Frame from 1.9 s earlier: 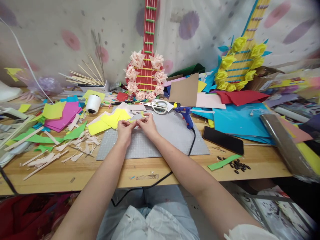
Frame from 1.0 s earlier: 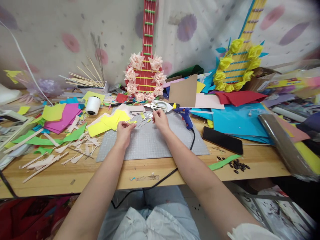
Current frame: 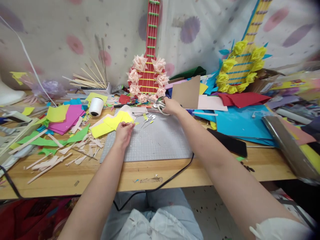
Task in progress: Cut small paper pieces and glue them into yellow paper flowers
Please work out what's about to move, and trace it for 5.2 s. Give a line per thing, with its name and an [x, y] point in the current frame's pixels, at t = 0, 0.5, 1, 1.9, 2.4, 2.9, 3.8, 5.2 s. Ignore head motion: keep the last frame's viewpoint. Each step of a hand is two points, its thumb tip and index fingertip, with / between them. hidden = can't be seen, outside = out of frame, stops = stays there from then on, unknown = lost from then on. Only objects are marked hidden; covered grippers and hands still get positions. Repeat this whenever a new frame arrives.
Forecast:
white-handled scissors: [158, 107] [154, 128] stops
right hand: [163, 110]/[163, 103] [154, 133]/[159, 129] stops

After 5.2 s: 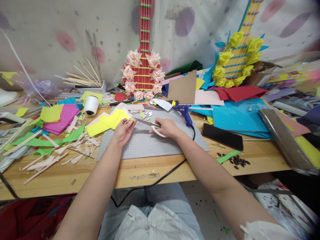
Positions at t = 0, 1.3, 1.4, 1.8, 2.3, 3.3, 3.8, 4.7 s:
white-handled scissors: [151, 124] [152, 124] [152, 124] [152, 124] [152, 124] [158, 117] stops
small yellow paper piece: [132, 119] [132, 121] [132, 121] [132, 122] [132, 121] [138, 122] [140, 123] [140, 123]
left hand: [132, 121]/[127, 120] [132, 122]/[127, 119] [132, 122]/[128, 119] [133, 122]/[128, 120] [133, 122]/[128, 120] [138, 124]/[131, 121] stops
right hand: [150, 130]/[156, 127] [151, 130]/[157, 126] [151, 130]/[157, 126] [150, 130]/[156, 127] [151, 128]/[158, 126] [144, 122]/[143, 122] [142, 123]/[143, 124] [153, 117]/[153, 123]

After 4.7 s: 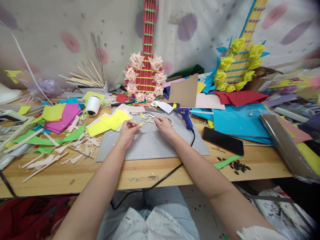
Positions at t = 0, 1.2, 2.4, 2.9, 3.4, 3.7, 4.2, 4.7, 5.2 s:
white-handled scissors: [158, 119] [163, 112] [151, 128] stops
small yellow paper piece: [141, 124] [133, 122] stops
left hand: [140, 126]/[132, 123] [133, 121]/[129, 119] stops
right hand: [154, 119]/[154, 125] [163, 117]/[163, 113] [149, 133]/[155, 131] stops

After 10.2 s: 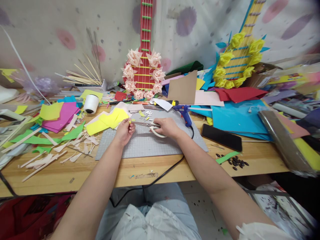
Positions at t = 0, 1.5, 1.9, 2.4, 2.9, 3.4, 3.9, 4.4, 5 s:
white-handled scissors: [150, 125] [151, 125] [160, 115] [162, 111] [161, 113] stops
small yellow paper piece: [130, 121] [130, 122] [132, 121] [134, 120] [137, 121] [140, 123] [138, 121] [142, 123] [139, 123]
left hand: [133, 120]/[130, 121] [134, 120]/[129, 122] [132, 118]/[129, 121] [135, 119]/[130, 120] [137, 122]/[131, 120] [140, 124]/[133, 121] [139, 122]/[133, 120] [144, 124]/[138, 122] [142, 123]/[135, 121]
right hand: [151, 130]/[155, 127] [151, 130]/[155, 127] [160, 121]/[164, 119] [164, 119]/[167, 117] [164, 118]/[164, 115] [166, 117]/[167, 111] [149, 118]/[156, 112] [145, 122]/[152, 114] [158, 115]/[164, 110]

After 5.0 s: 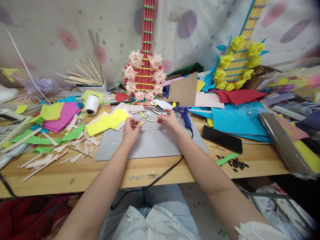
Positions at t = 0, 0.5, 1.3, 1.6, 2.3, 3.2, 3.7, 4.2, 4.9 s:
white-handled scissors: [163, 114] [163, 114] [163, 115] [163, 115] [153, 119] [147, 126] stops
small yellow paper piece: [140, 123] [141, 122] [132, 122] [132, 121] [132, 121] [129, 121] stops
left hand: [142, 124]/[136, 122] [141, 122]/[134, 120] [130, 120]/[127, 120] [129, 121]/[127, 119] [126, 121]/[124, 120] [130, 122]/[127, 120] stops
right hand: [158, 116]/[164, 111] [160, 115]/[161, 113] [166, 117]/[167, 115] [166, 118]/[168, 115] [153, 125]/[157, 119] [147, 133]/[152, 127] [148, 131]/[153, 127] stops

